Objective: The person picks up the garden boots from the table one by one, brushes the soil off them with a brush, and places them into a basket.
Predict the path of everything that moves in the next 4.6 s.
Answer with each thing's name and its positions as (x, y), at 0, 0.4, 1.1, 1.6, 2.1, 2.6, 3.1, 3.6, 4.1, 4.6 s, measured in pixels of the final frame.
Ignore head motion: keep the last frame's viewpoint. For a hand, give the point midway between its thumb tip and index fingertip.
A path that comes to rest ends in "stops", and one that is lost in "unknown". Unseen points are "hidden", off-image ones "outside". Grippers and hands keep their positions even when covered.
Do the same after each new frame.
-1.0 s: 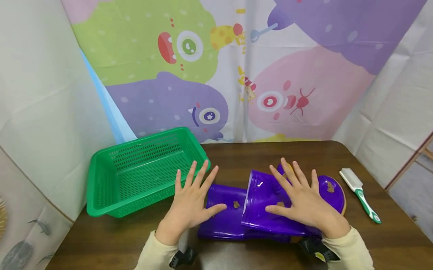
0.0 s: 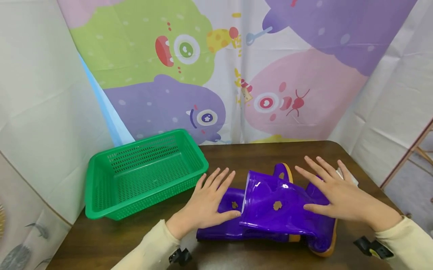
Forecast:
white and green scrub brush: (354, 183) (354, 183) (354, 183) (354, 183) (354, 183) (354, 183) (354, 190) (356, 185) (355, 175) (349, 167)
left hand: (234, 189) (241, 192) (245, 191) (245, 191) (242, 191) (241, 190) (242, 193) stops
right hand: (292, 184) (307, 178) (322, 173) (339, 175) (349, 188) (351, 192) (350, 194) (355, 192) (359, 185) (353, 176)

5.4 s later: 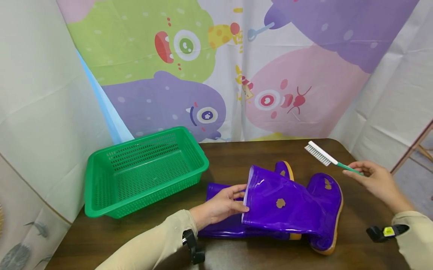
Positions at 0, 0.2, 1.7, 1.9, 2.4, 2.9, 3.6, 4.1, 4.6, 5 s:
white and green scrub brush: (335, 162) (330, 165) (320, 182) (320, 185) (316, 195) (310, 205) (311, 203) (322, 205) (320, 221) (320, 211)
left hand: (245, 194) (246, 194) (250, 188) stops
right hand: (337, 169) (334, 171) (326, 187) (326, 191) (323, 200) (317, 208) (317, 208) (327, 209) (329, 221) (327, 212)

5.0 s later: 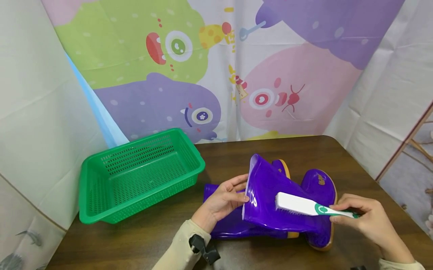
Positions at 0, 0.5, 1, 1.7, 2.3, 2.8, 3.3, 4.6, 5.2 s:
white and green scrub brush: (316, 208) (310, 202) (300, 194) (307, 204) (313, 198) (313, 205) (315, 199) (310, 194) (326, 192)
right hand: (323, 210) (317, 205) (307, 200) (314, 207) (319, 203) (320, 207) (322, 205) (317, 201) (331, 198)

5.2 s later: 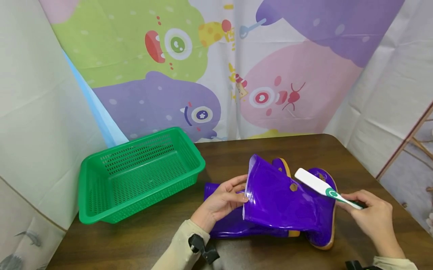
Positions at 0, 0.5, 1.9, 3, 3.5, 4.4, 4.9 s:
white and green scrub brush: (327, 191) (316, 197) (343, 190) (345, 186) (354, 184) (346, 186) (348, 184)
right hand: (332, 197) (323, 203) (347, 198) (349, 191) (359, 189) (351, 190) (353, 190)

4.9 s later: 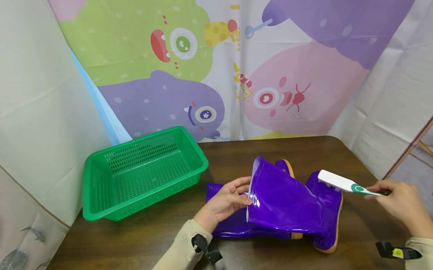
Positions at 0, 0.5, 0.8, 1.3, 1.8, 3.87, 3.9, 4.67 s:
white and green scrub brush: (353, 187) (348, 191) (346, 194) (356, 186) (353, 187) (357, 188) (357, 188) (363, 186)

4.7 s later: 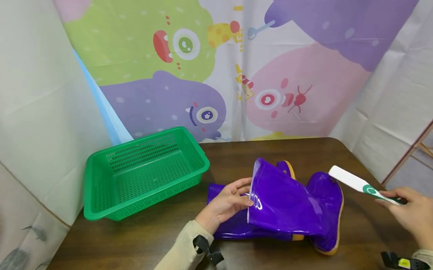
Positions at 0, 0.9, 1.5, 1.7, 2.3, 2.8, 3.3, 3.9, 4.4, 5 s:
purple rubber garden boot: (302, 208) (303, 209) (303, 208) (303, 209) (302, 207) (301, 208) (301, 208) (304, 206) (313, 202) (327, 201)
white and green scrub brush: (365, 187) (347, 190) (361, 194) (364, 198) (373, 204) (370, 199) (367, 194) (361, 194) (364, 197) (364, 197)
left hand: (251, 189) (252, 190) (251, 189) (252, 189) (250, 188) (250, 190) (253, 189) (260, 184) (289, 176) (321, 170)
right hand: (365, 195) (350, 195) (359, 202) (362, 206) (372, 212) (370, 208) (365, 203) (357, 200) (361, 200) (361, 202)

